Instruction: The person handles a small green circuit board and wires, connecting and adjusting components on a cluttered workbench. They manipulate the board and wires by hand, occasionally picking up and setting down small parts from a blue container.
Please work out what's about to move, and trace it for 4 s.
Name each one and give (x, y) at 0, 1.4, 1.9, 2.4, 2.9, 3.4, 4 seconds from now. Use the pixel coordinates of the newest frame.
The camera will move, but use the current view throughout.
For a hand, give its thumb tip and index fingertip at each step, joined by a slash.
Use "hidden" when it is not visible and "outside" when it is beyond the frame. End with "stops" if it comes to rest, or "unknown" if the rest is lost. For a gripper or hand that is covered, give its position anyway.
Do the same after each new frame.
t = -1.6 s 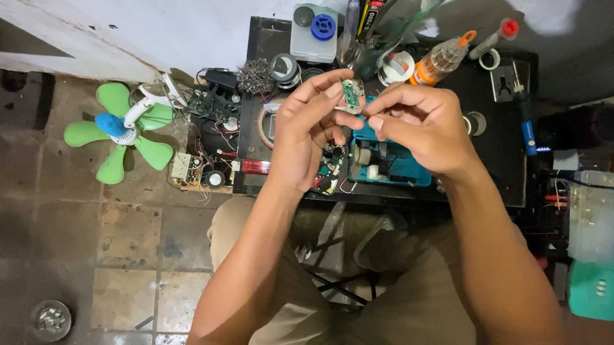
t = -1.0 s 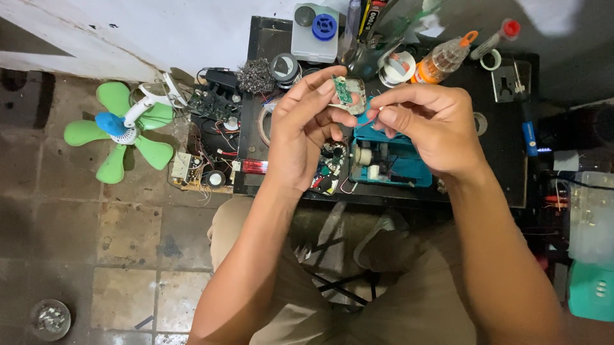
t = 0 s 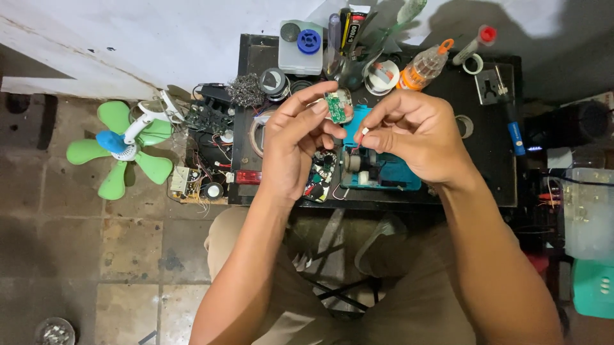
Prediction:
small green circuit board: (336, 106) (365, 121) stops
short wire with white connector: (364, 133) (374, 111) (374, 113) (376, 112) (375, 113) (376, 114) (385, 116)
left hand: (325, 106)/(334, 86) (356, 122)/(361, 100) (364, 132)/(362, 104) (363, 132)/(361, 106) (367, 133)/(362, 106) stops
right hand: (362, 138)/(368, 128) (379, 116)/(385, 94) (377, 121)/(387, 97) (379, 118)/(389, 109) (378, 117)/(385, 114) (382, 117)/(386, 112) (391, 116)/(396, 110)

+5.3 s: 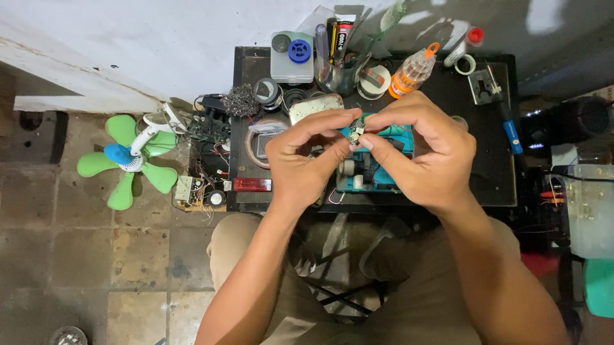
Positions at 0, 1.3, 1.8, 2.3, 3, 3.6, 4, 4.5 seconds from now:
small green circuit board: (356, 131) (357, 132) (357, 134) (356, 140) (357, 139) (298, 95) (311, 95) (372, 118)
short wire with white connector: (362, 130) (360, 135) (359, 137) (367, 134) (367, 134) (346, 151) hidden hidden
left hand: (354, 138)/(350, 123) (354, 139)/(352, 125) (358, 141)/(355, 125) (360, 149)/(357, 129) (361, 149)/(357, 127) (302, 109)/(283, 88) (322, 108)/(295, 88) (380, 129)/(363, 113)
right hand: (361, 133)/(370, 124) (359, 135)/(367, 131) (358, 139)/(367, 134) (366, 135)/(378, 130) (367, 135)/(379, 128) (351, 152)/(346, 148) (320, 178)/(316, 169) (414, 119)/(395, 88)

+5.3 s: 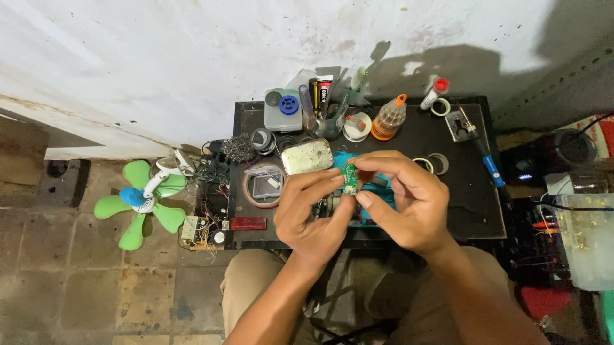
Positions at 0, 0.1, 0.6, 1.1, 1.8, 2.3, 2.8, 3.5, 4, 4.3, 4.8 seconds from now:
left hand: (348, 184)/(344, 180) (348, 183)/(344, 181) (348, 185)/(343, 183) (349, 188)/(342, 183) (360, 192)/(347, 178) (354, 187)/(350, 172) (353, 187)/(353, 175) (351, 187)/(353, 174) (344, 188)/(349, 171) (342, 184)/(352, 173) (344, 184)/(339, 168)
right hand: (358, 195)/(356, 164) (356, 198)/(357, 164) (355, 197)/(358, 163) (354, 199)/(359, 163) (362, 194)/(367, 162) (358, 194)/(371, 160) (355, 193)/(372, 161) (356, 190)/(373, 160) (359, 191)/(373, 158) (357, 191)/(372, 161) (354, 189)/(368, 168)

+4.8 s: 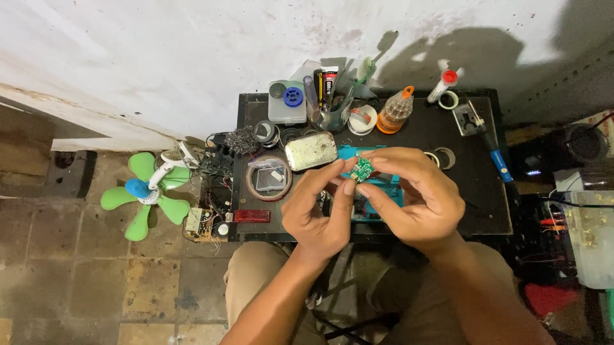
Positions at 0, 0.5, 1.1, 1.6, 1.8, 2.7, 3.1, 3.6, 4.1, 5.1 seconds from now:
right hand: (359, 183)/(374, 161) (359, 187)/(376, 159) (363, 192)/(380, 158) (364, 191)/(382, 156) (364, 191)/(382, 157) (362, 186)/(374, 179) (360, 187)/(373, 182) (371, 181)/(389, 171) (369, 182)/(388, 164) (376, 169)/(382, 155)

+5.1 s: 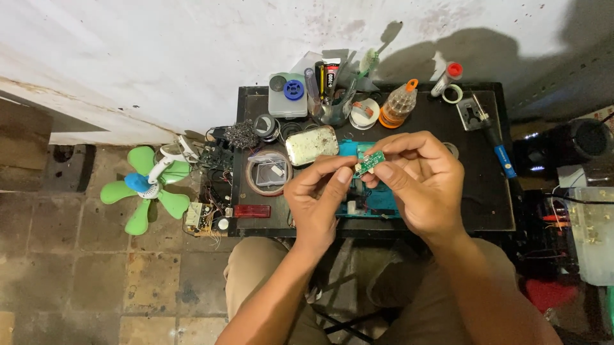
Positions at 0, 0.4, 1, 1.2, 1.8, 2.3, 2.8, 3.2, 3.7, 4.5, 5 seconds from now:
right hand: (379, 165)/(386, 151) (381, 166)/(388, 151) (385, 171)/(390, 155) (385, 170)/(389, 154) (384, 169)/(388, 154) (386, 165)/(383, 148) (389, 161)/(381, 144) (389, 162)/(381, 145) (380, 163)/(379, 141) (373, 172)/(374, 146) (370, 172)/(374, 148)

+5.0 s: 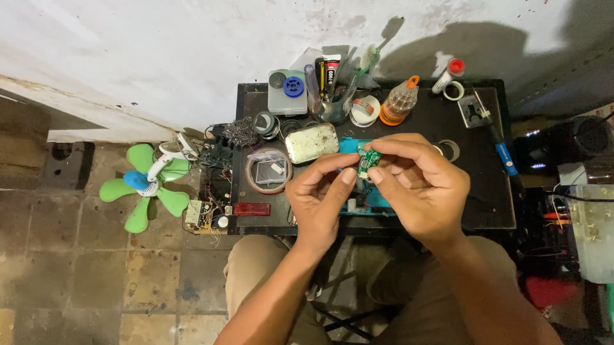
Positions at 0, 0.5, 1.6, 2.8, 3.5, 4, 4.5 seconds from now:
small green circuit board: (368, 163) (371, 163) (370, 163) (378, 151) (469, 103) (417, 131) (333, 171)
left hand: (355, 167)/(356, 152) (353, 166)/(355, 153) (356, 170)/(355, 156) (322, 157)/(329, 142) (238, 133)/(249, 116) (161, 138)/(171, 129) (245, 172)/(246, 144)
right hand: (370, 170)/(374, 145) (369, 170)/(376, 146) (370, 172)/(376, 148) (386, 157)/(386, 135) (476, 102)/(477, 89) (408, 140)/(405, 120) (325, 179)/(316, 167)

